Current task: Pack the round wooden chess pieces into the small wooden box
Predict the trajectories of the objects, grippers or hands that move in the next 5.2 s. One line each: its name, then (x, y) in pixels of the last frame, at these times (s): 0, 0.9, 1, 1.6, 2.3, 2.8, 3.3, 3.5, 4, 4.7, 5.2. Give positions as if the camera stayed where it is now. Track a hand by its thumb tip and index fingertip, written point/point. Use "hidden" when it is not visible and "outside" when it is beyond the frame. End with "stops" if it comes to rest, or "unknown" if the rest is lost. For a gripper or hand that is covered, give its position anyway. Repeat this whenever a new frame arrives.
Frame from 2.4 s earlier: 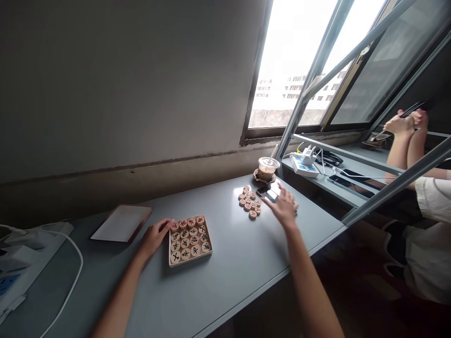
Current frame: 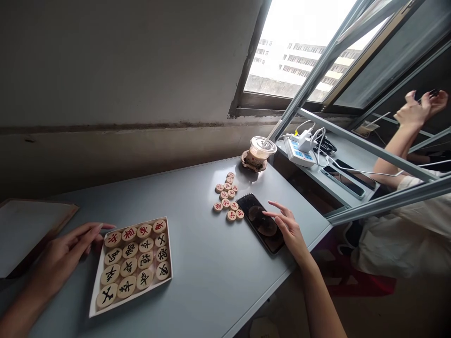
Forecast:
black smartphone: (259, 223) (259, 223) (259, 223) (259, 223) (261, 222) (265, 196) stops
round wooden chess piece: (219, 188) (219, 188) (219, 188) (219, 188) (219, 188) (219, 188) (215, 192) (186, 203) (102, 255) (99, 256) (98, 261)
round wooden chess piece: (218, 207) (218, 207) (218, 207) (218, 207) (218, 207) (218, 207) hidden hidden hidden (198, 226) (63, 291)
left hand: (100, 228)/(108, 228) (100, 229)/(108, 227) (101, 228)/(108, 227) (101, 229)/(108, 227) (103, 230)/(111, 228) (116, 243)/(119, 231) (105, 241)/(116, 233) (102, 240)/(116, 234) (104, 256)/(116, 236) (103, 261)/(116, 237) (103, 266)/(116, 238)
right hand: (275, 217)/(263, 213) (273, 214)/(256, 209) (273, 213)/(256, 209) (265, 214)/(249, 208) (262, 238)/(272, 208) (246, 203)/(247, 184) (213, 190)/(215, 192) (183, 207)/(188, 202) (140, 245)/(137, 235) (198, 222)/(199, 220) (114, 266)/(106, 249)

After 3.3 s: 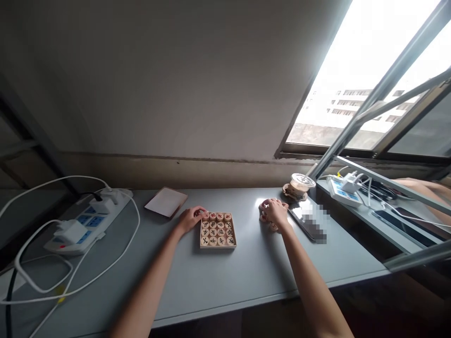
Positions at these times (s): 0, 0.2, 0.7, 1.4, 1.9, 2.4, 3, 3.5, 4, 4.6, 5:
round wooden chess piece: (263, 207) (246, 208) (205, 221) (205, 220) (204, 222) (204, 223) hidden hidden (205, 220) stops
round wooden chess piece: hidden hidden hidden (254, 221) (203, 222) (210, 222) stops
round wooden chess piece: (275, 227) (275, 227) (275, 227) (275, 227) (275, 227) (258, 228) (231, 228) (219, 224) (218, 220) stops
left hand: (208, 213)/(206, 215) (207, 212)/(207, 215) (208, 220)/(208, 215) (209, 222)/(208, 216) (209, 223)/(209, 215) (211, 222)/(208, 213) (213, 225)/(209, 214) (208, 218)/(208, 212) (203, 215)/(208, 213) (203, 216)/(205, 207) (202, 216)/(204, 204)
right hand: (262, 206)/(263, 208) (245, 208)/(246, 208) (224, 220)/(221, 216) (253, 220)/(253, 221) (214, 225)/(210, 216) (265, 234)/(268, 223) (231, 230)/(227, 224) (220, 225)/(215, 222) (218, 244)/(218, 243) (258, 221)/(261, 216) (253, 220)/(256, 219)

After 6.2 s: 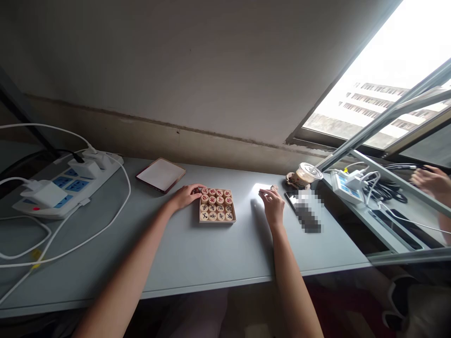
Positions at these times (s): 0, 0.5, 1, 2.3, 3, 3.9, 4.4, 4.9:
round wooden chess piece: (261, 193) (205, 208) stops
round wooden chess piece: hidden hidden hidden hidden hidden (230, 200) (221, 207) (222, 207)
right hand: (260, 193)/(258, 192) (206, 208)/(205, 209) (207, 208)/(204, 209) (214, 210)/(210, 204) (265, 196)/(270, 192) (233, 202)/(231, 196) (222, 208)/(220, 204) (225, 208)/(222, 200)

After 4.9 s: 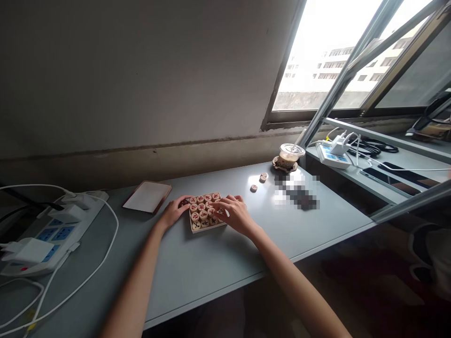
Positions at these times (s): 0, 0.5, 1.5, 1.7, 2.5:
black smartphone: (299, 195) (298, 194) (280, 218) stops
right hand: (213, 212)/(209, 205) (298, 205)/(323, 192) (301, 206)/(289, 215) (297, 209)/(286, 218) (286, 202)/(287, 204)

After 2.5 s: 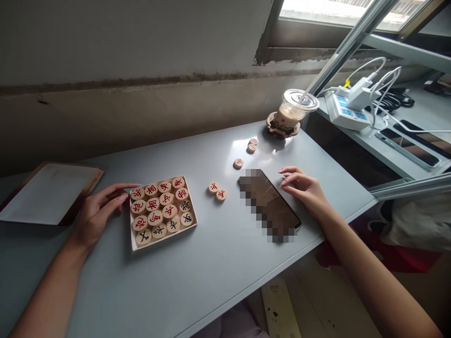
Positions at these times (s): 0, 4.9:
right hand: (281, 187)/(282, 187) (292, 174)/(285, 157)

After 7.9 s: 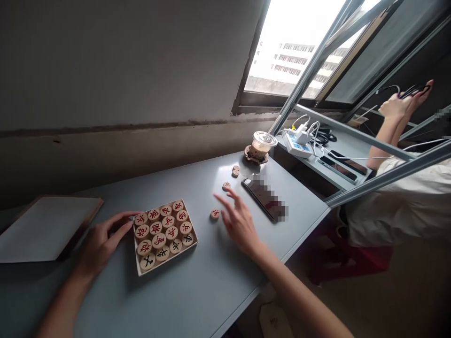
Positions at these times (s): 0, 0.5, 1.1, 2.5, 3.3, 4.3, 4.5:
black smartphone: (264, 199) (264, 199) (264, 199) (266, 201) (280, 190) (304, 208) (304, 208)
round wooden chess piece: (215, 214) (210, 212) (143, 261) (147, 261) (147, 261) hidden hidden
round wooden chess piece: (226, 187) (226, 187) (226, 187) (226, 187) (226, 187) (159, 252) (160, 255)
left hand: (134, 218)/(139, 213) (133, 218)/(139, 215) (113, 220)/(120, 214) (115, 203)/(123, 215) (113, 203)/(125, 213) (138, 253)/(137, 263) (140, 255)/(138, 263)
right hand: (229, 208)/(220, 194) (213, 216)/(203, 211) (143, 270)/(134, 265) (269, 214)/(293, 197) (274, 197)/(301, 186) (160, 261)/(157, 254) (159, 268)/(157, 259)

